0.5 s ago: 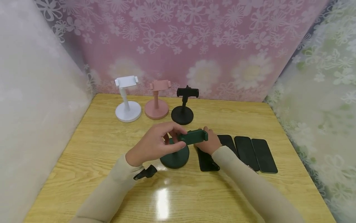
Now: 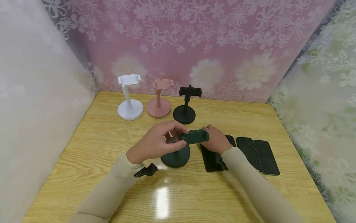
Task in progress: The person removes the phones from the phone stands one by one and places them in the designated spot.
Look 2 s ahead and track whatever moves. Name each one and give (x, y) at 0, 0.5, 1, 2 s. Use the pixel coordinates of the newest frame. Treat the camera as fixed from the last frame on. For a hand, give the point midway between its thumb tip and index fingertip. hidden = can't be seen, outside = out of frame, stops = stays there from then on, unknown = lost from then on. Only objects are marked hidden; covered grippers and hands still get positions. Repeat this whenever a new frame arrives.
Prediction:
dark green phone stand: (179, 149) (177, 148) (177, 146) (222, 109)
left hand: (190, 138) (185, 136) (178, 132) (171, 130)
right hand: (204, 135) (203, 136) (198, 141) (247, 91)

